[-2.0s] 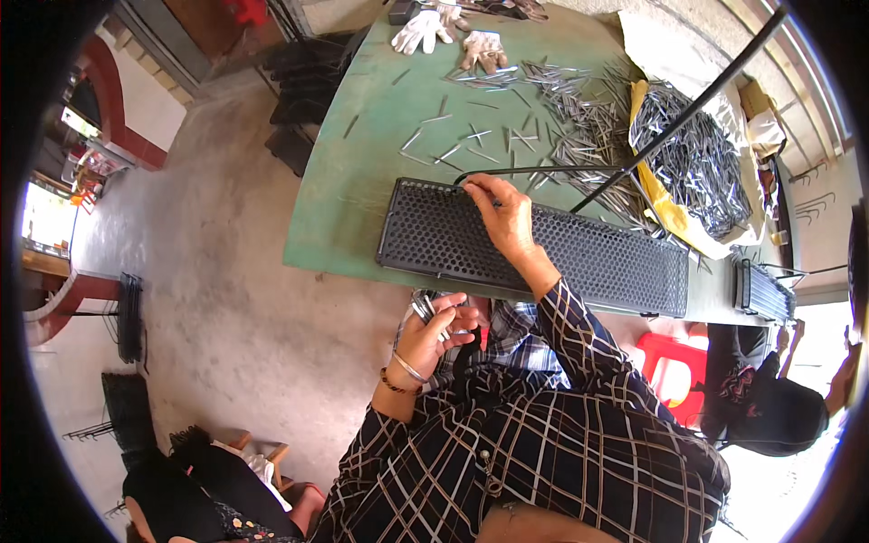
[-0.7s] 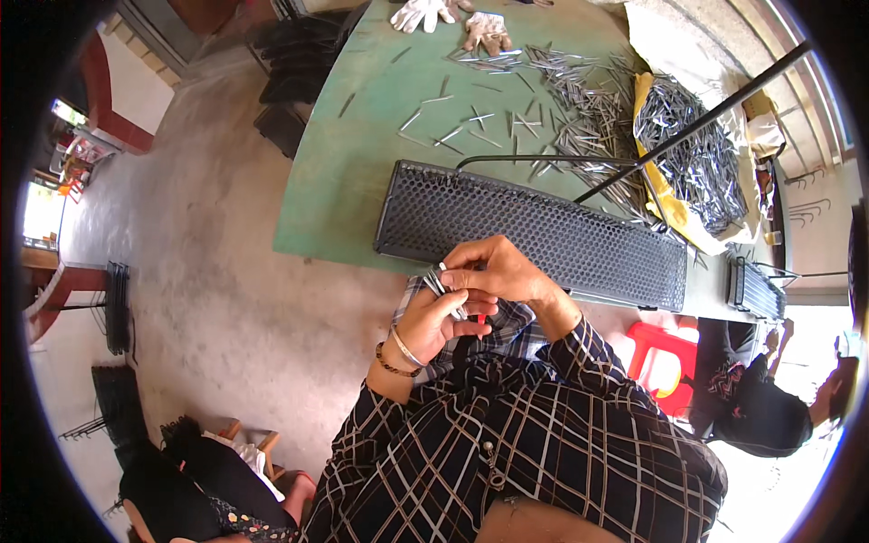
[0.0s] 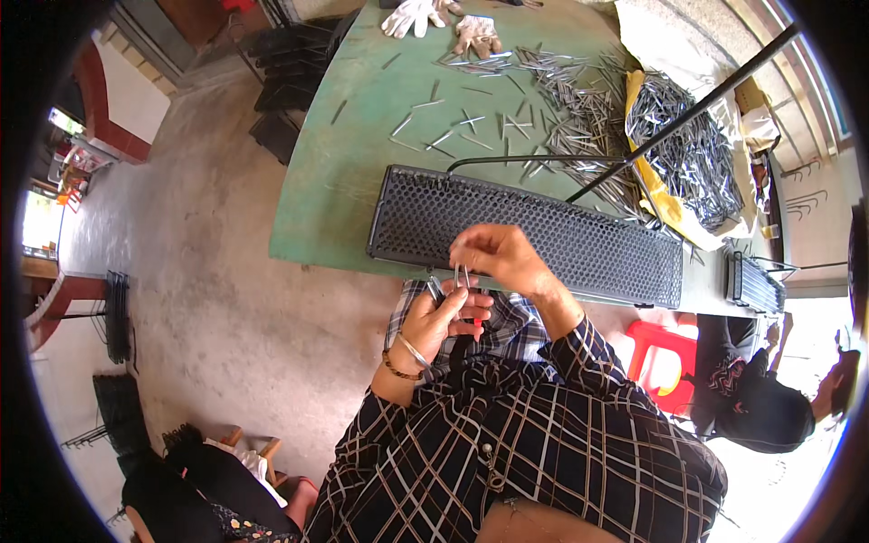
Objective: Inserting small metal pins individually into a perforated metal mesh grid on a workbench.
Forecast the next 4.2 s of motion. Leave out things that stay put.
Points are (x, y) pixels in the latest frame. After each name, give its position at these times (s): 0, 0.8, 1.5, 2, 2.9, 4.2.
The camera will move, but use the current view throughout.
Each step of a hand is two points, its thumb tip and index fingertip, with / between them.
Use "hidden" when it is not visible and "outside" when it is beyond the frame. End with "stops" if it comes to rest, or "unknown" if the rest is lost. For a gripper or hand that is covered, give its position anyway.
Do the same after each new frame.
small bunch of metal pins: (436, 291) (433, 295) (434, 296) (438, 292) (461, 285) (464, 267)
single thin metal pin: (458, 276) (508, 199) hidden hidden hidden hidden
single thin metal pin: (467, 278) (456, 280) (459, 281) (463, 280) hidden (492, 246)
left hand: (461, 287)/(477, 285) (458, 293)/(472, 288) (462, 296)/(474, 291) (466, 292)/(480, 286) (480, 303)/(488, 287) (471, 279)/(485, 269)
right hand: (459, 256)/(456, 252) (484, 183)/(490, 175) (480, 191)/(483, 174) (484, 193)/(484, 182) (494, 181)/(499, 168) (501, 231)/(494, 228)

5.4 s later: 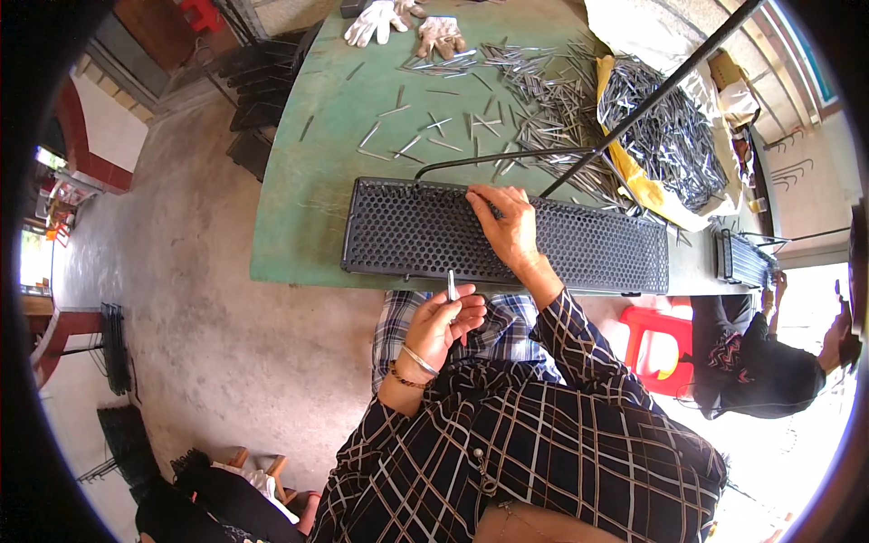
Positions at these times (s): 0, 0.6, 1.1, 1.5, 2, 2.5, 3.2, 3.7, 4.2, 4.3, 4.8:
black perforated metal mesh rack: (509, 238) (509, 238) (509, 238) (509, 238) (509, 238) (509, 238) (509, 238) (518, 241) (522, 242) (523, 241) (551, 249)
small bunch of metal pins: (452, 285) (450, 282) (459, 267) (457, 276) hidden hidden hidden hidden hidden hidden hidden
left hand: (458, 302)/(471, 289) (455, 298)/(471, 285) (455, 283)/(473, 280) (460, 285)/(467, 274) (462, 306)/(466, 289) (465, 308)/(468, 294) (344, 263)/(337, 249) (333, 225)/(328, 219) (329, 222)/(329, 213) (327, 223)/(328, 213) (382, 225)/(377, 215)
right hand: (475, 199)/(477, 190) (482, 203)/(485, 195) (458, 274)/(456, 268) (467, 264)/(460, 261) (495, 194)/(497, 183) (492, 198)/(494, 185) (572, 248)/(573, 239) (662, 263)/(669, 261) (664, 262)/(651, 258) (662, 263)/(651, 260) (679, 270)/(669, 266)

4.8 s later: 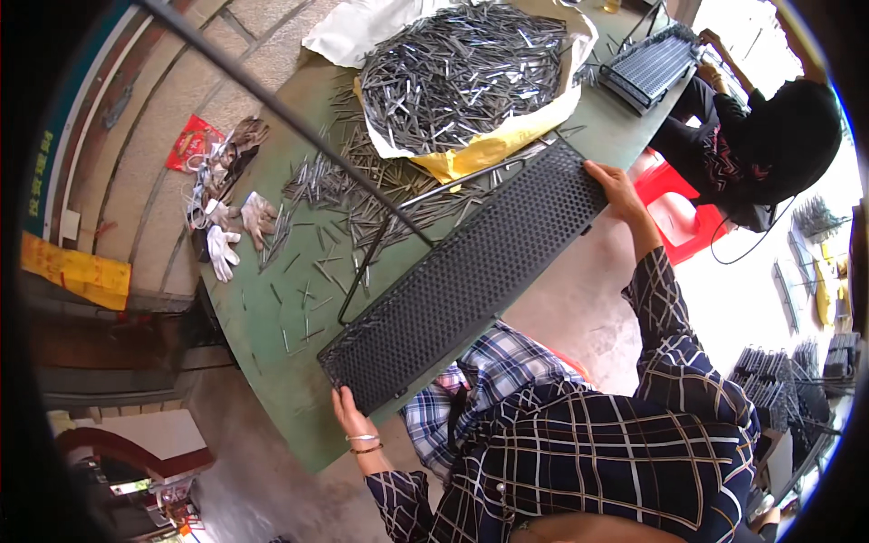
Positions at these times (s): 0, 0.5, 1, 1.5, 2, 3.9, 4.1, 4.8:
black perforated metal mesh rack: (468, 278) (461, 273) (458, 272) (458, 272) (462, 273) (471, 271) (469, 257) (469, 229)
left hand: (340, 388)/(339, 377) (343, 379)/(340, 371) (343, 376)/(342, 366) (345, 377)/(339, 371) (345, 448)/(351, 438) (387, 417)/(409, 415) (407, 443)/(430, 439) (455, 485)/(479, 480)
right hand: (588, 165)/(582, 168) (590, 157)/(584, 162) (587, 152)/(585, 158) (583, 157)/(578, 165) (586, 159)/(581, 165) (597, 150)/(591, 150) (597, 144)/(590, 146) (599, 145)/(598, 141)

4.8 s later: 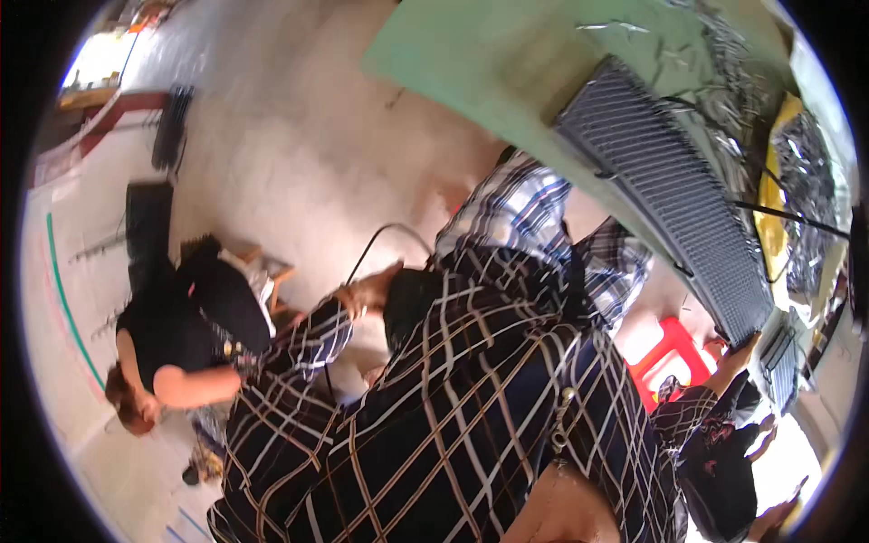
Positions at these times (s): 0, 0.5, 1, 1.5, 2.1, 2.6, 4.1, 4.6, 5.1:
black perforated metal mesh rack: (679, 197) (640, 202) (646, 210) stops
handful of metal pins: hidden hidden hidden hidden hidden (770, 218) (813, 227) (746, 97) (689, 72)
left hand: (401, 266)/(417, 289) (485, 236)/(464, 234) (672, 127)/(676, 121) (671, 57)/(665, 44) (710, 109)/(708, 105) (713, 116)/(711, 111) (723, 120)/(719, 122) (769, 92)/(751, 109) (703, 61)/(714, 82)
right hand: (752, 325)/(749, 320) (748, 325)/(739, 321) (751, 324)/(744, 321) (785, 261)/(785, 256) (760, 203)/(746, 202) (770, 219)/(781, 235) (811, 233)/(810, 245) (752, 99)/(757, 107) (743, 93)/(740, 89)

